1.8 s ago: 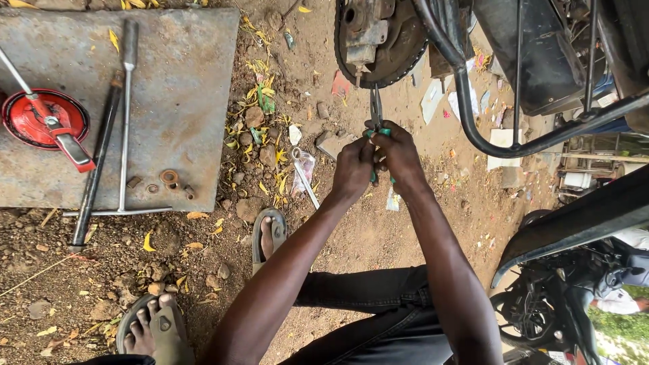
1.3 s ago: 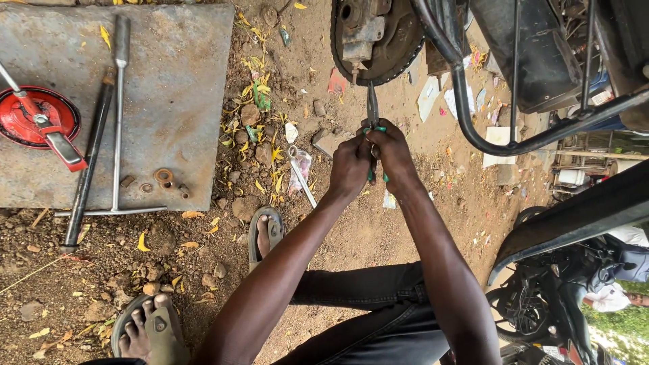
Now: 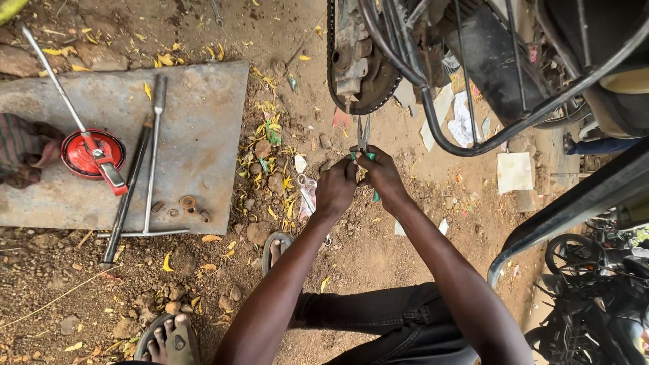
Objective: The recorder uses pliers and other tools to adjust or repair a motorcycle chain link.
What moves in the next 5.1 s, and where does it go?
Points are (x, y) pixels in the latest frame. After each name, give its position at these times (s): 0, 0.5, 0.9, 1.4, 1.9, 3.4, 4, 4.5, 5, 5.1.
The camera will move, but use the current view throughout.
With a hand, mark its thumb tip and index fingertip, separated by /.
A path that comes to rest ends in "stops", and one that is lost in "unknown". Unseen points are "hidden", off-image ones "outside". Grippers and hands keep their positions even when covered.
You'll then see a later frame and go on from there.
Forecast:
left hand: (351, 161)/(354, 162) (356, 162)/(359, 162) (350, 163)/(353, 169) (349, 163)/(354, 169) (347, 163)/(352, 164) (342, 171)/(350, 171) stops
right hand: (358, 156)/(351, 152) (361, 158)/(353, 151) (355, 160)/(350, 156) (354, 163)/(349, 157) (352, 165)/(347, 159) stops

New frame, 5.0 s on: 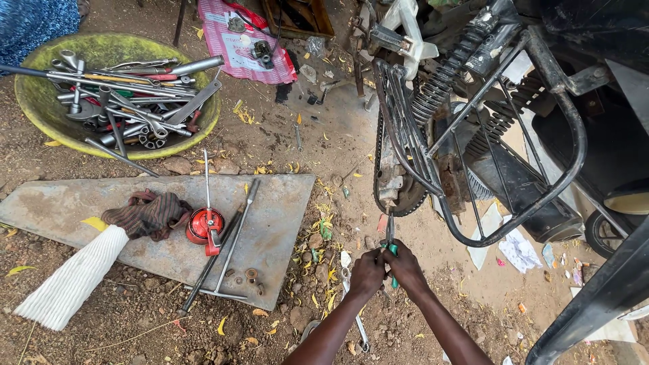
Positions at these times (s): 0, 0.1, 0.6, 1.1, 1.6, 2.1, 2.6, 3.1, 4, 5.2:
green-handled needle-nose pliers: (389, 245) (389, 245) (389, 245) (388, 245) (388, 244) (388, 243) (387, 242) (387, 241) (387, 243) (377, 240)
left hand: (381, 252)/(386, 254) (381, 252)/(386, 256) (380, 252)/(386, 256) (380, 252)/(385, 257) (380, 251)/(385, 257) (381, 252)/(386, 253) (381, 249)/(386, 257) (379, 249)/(383, 255) (379, 250)/(384, 258) (371, 254)/(377, 264)
right hand: (385, 251)/(383, 246) (386, 251)/(383, 247) (386, 252)/(384, 245) (384, 251)/(382, 246) (383, 250)/(383, 243) (384, 249)/(382, 244) (385, 249)/(383, 243) (382, 247)/(381, 243) (383, 250)/(381, 245) (374, 243)/(375, 235)

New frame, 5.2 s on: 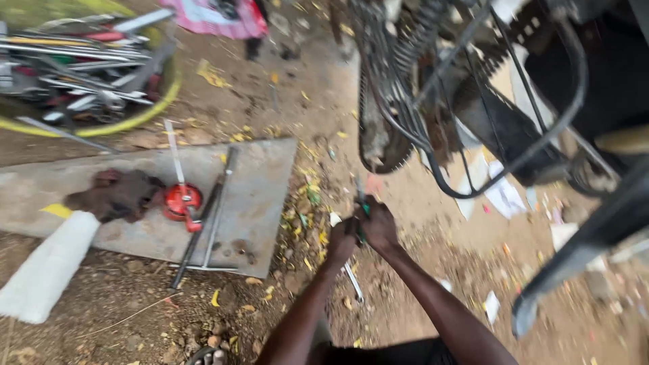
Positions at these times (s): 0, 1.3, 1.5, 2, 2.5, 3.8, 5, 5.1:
green-handled needle-nose pliers: (361, 205) (394, 196) (394, 196) (396, 200) (401, 197) (420, 177) (417, 167) (418, 168)
left hand: (356, 219)/(363, 228) (340, 232)/(341, 240) (340, 230)/(340, 238) (339, 231)/(340, 242) (339, 235)/(340, 241) (343, 235)/(341, 240) (342, 237)/(342, 245) (342, 237)/(341, 245)
right hand: (358, 208)/(359, 199) (389, 195)/(395, 192) (389, 192)/(397, 190) (390, 196)/(398, 196) (394, 190)/(403, 186) (413, 172)/(420, 168) (416, 170)/(434, 158) (416, 170)/(433, 157)

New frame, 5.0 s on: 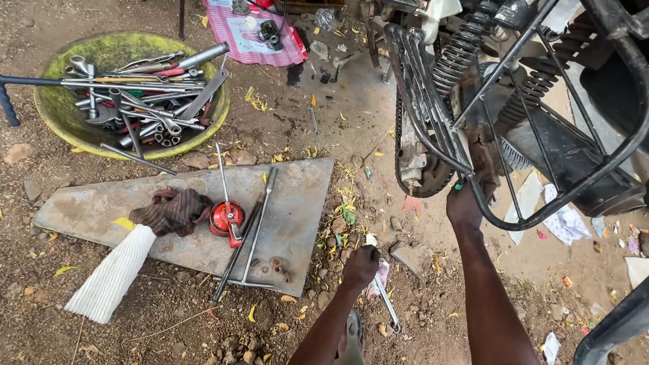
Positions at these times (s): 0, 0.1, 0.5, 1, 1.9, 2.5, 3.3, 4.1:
green-handled needle-nose pliers: (458, 184) (459, 184) (457, 185) (460, 178) (462, 177) (460, 176) (389, 185) (431, 207)
left hand: (377, 251)/(377, 259) (377, 251)/(377, 259) (378, 252)/(376, 261) (376, 255)/(375, 263) (376, 253)/(376, 262) (371, 250)/(370, 258) (353, 184)/(353, 183) (239, 157)/(247, 141)
right hand: (457, 186)/(477, 174) (457, 186)/(476, 173) (456, 189)/(478, 171) (464, 181)/(475, 163) (465, 177)/(473, 168) (462, 176)/(470, 163) (380, 186)/(377, 175) (437, 197)/(426, 190)

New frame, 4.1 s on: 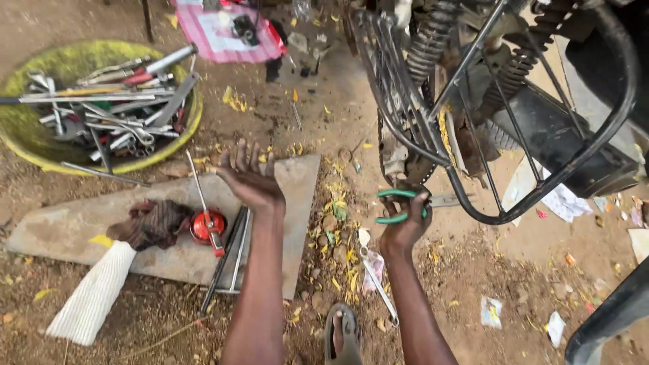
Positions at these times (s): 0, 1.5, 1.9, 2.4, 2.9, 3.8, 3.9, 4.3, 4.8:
green-handled needle-nose pliers: (418, 204) (378, 221) (373, 219) (374, 219) (364, 220) (374, 223) stops
left hand: (214, 169)/(225, 150) (268, 175)/(292, 160) (267, 175)/(292, 161) (267, 175)/(291, 161) (258, 171)/(285, 161) (281, 176)/(306, 169) (282, 176)/(306, 170) (287, 176)/(310, 169) (287, 176)/(311, 170)
right hand: (423, 193)/(412, 186) (376, 211)/(361, 217) (372, 211)/(356, 214) (371, 211)/(358, 216) (358, 212)/(349, 214) (370, 214)/(360, 217) (370, 214)/(358, 217) stops

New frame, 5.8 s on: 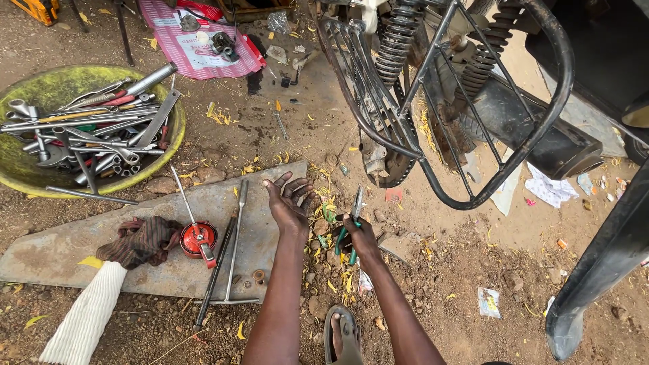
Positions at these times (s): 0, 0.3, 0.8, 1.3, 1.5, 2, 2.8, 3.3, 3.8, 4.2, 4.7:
green-handled needle-nose pliers: (353, 223) (354, 223) (356, 220) (346, 212) (372, 215) (393, 218) stops
left hand: (265, 183)/(290, 175) (265, 183)/(291, 176) (311, 167)/(326, 155) (324, 193)/(324, 190) (359, 197)/(360, 195) (387, 201)/(386, 198) (388, 194)/(386, 197) (388, 192)/(385, 196) (386, 191)/(384, 197) (386, 191)/(386, 202) (386, 193)/(386, 205)
right hand: (346, 219)/(340, 222) (347, 218)/(339, 222) (351, 210)/(342, 210) (341, 208)/(333, 214) (365, 213)/(360, 218) (385, 219)/(381, 219) (387, 219)/(383, 219) (385, 219)/(382, 221) (385, 219)/(382, 221) (389, 219)/(383, 227) (391, 222)/(387, 230)

